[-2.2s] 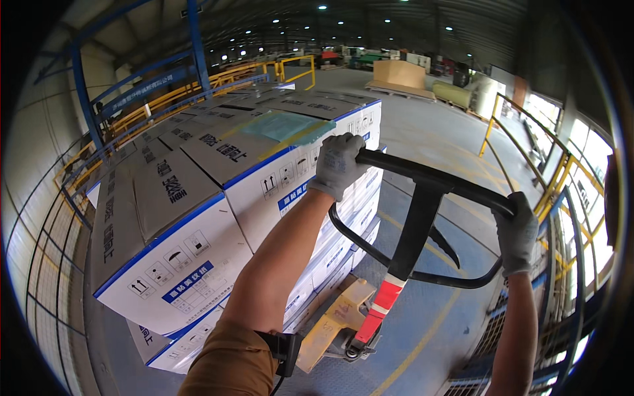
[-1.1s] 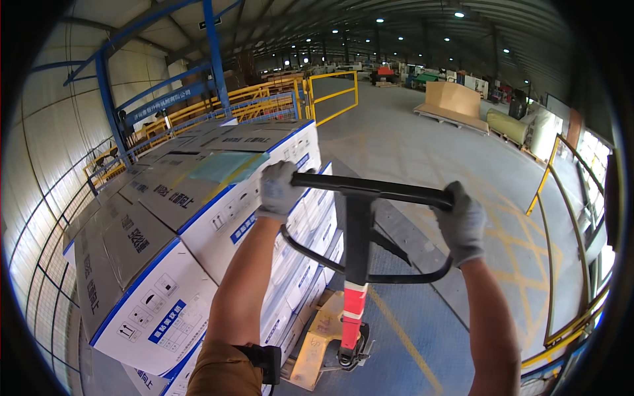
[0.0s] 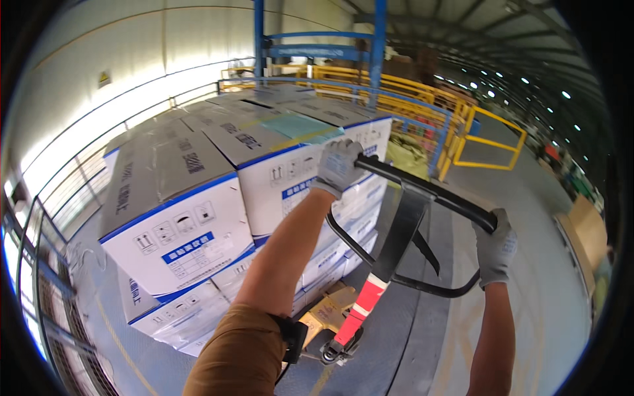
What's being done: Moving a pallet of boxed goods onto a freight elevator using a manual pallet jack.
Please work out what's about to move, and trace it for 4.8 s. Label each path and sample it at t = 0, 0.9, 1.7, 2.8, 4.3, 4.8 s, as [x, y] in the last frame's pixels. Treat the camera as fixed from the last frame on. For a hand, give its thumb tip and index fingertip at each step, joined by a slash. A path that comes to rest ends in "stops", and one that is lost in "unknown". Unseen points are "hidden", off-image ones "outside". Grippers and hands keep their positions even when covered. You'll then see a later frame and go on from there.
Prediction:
manual pallet jack: [374, 285] [353, 267] [334, 268] [295, 248] [282, 234] [281, 233]
pallet of white and blue boxes: [248, 203] [325, 177] [313, 192] [271, 178] [241, 161] [234, 152]
left hand: [366, 164]/[359, 156] [290, 175]/[287, 170] [266, 207]/[264, 204] [221, 168]/[214, 168] [204, 164]/[198, 161] [206, 170]/[204, 162]
right hand: [477, 228]/[489, 223] [401, 153]/[402, 144] [339, 151]/[340, 144] [290, 138]/[290, 131] [266, 134]/[265, 127] [268, 137]/[269, 130]

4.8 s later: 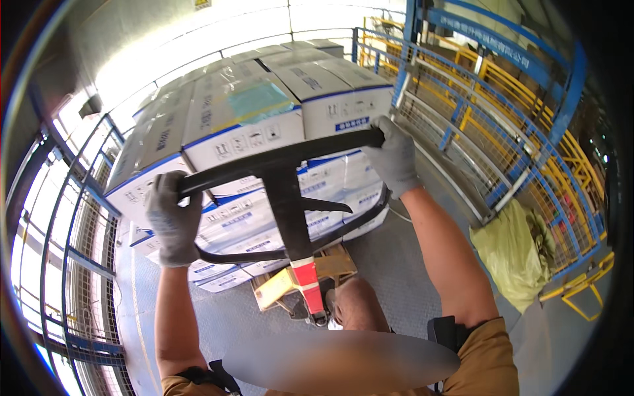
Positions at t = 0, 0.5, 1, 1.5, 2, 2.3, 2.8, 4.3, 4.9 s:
manual pallet jack: [302, 263] outside stops
left hand: [191, 187]/[185, 178] [192, 251]/[175, 235] [383, 340]/[380, 335] [448, 340]/[443, 338] [524, 385]/[523, 383] [522, 392]/[521, 390] unknown
right hand: [362, 142]/[372, 129] [423, 337]/[427, 333] outside outside outside outside unknown

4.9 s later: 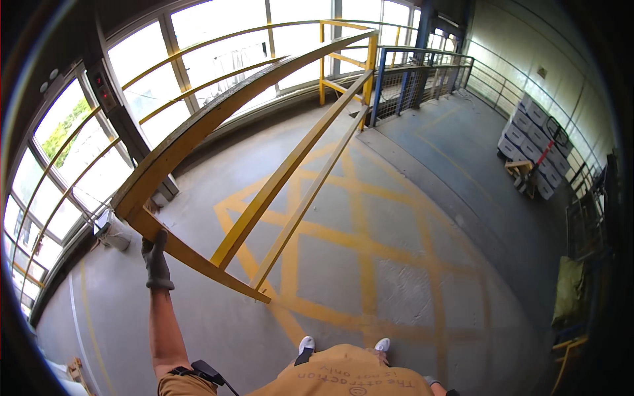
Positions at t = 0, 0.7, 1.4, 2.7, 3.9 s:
yellow swing gate: [289, 166] [486, 226] [525, 186] [561, 177] [541, 178]
left hand: [161, 233]/[159, 227] [496, 320]/[494, 282] [572, 245]/[572, 231] [577, 194]/[576, 190] [547, 168]/[541, 167]
right hand: [409, 370]/[408, 373] outside outside [527, 329]/[525, 328] [541, 299]/[538, 301]

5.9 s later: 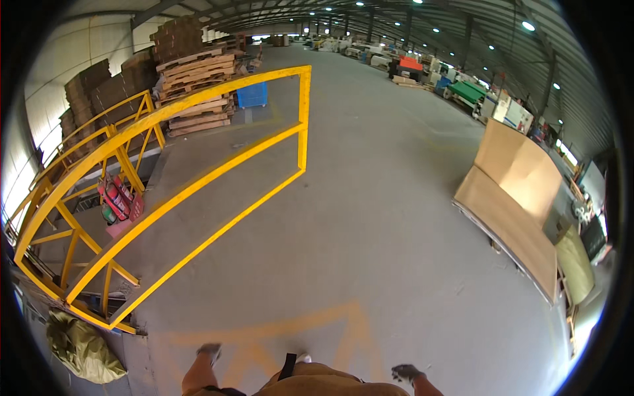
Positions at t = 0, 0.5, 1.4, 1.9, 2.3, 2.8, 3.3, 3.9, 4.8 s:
yellow swing gate with slide bolt: [193, 186] [193, 186] [205, 213] [264, 271] [283, 311] outside outside hidden hidden
left hand: [222, 344]/[222, 352] [313, 148]/[310, 150] [294, 103]/[288, 101] [380, 169]/[362, 167] [436, 220]/[422, 234] [502, 350]/[504, 369] unknown
right hand: [396, 370]/[394, 371] [412, 298]/[410, 301] [417, 214]/[415, 216] [349, 170]/[348, 172] [341, 221]/[339, 223] [285, 306]/[281, 305] unknown

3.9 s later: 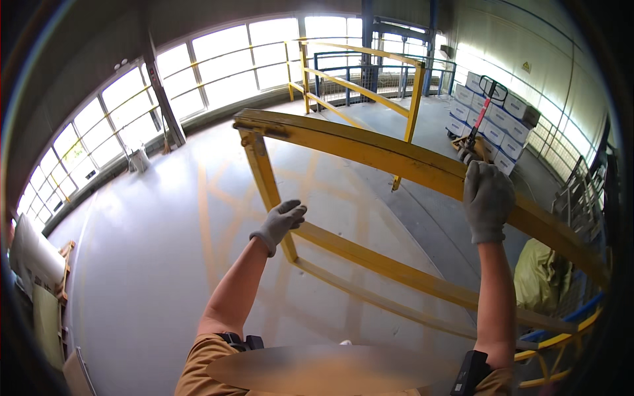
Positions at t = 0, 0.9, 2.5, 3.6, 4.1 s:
yellow swing gate with slide bolt: [416, 277] [462, 171] [421, 91] hidden hidden
left hand: [301, 208]/[299, 204] [410, 81]/[411, 85] [349, 102]/[358, 107] [226, 85]/[230, 86] [201, 82]/[204, 80]
right hand: [474, 165]/[479, 176] [504, 112]/[508, 119] [357, 105]/[354, 108] [231, 94]/[233, 97] [207, 91]/[208, 93]

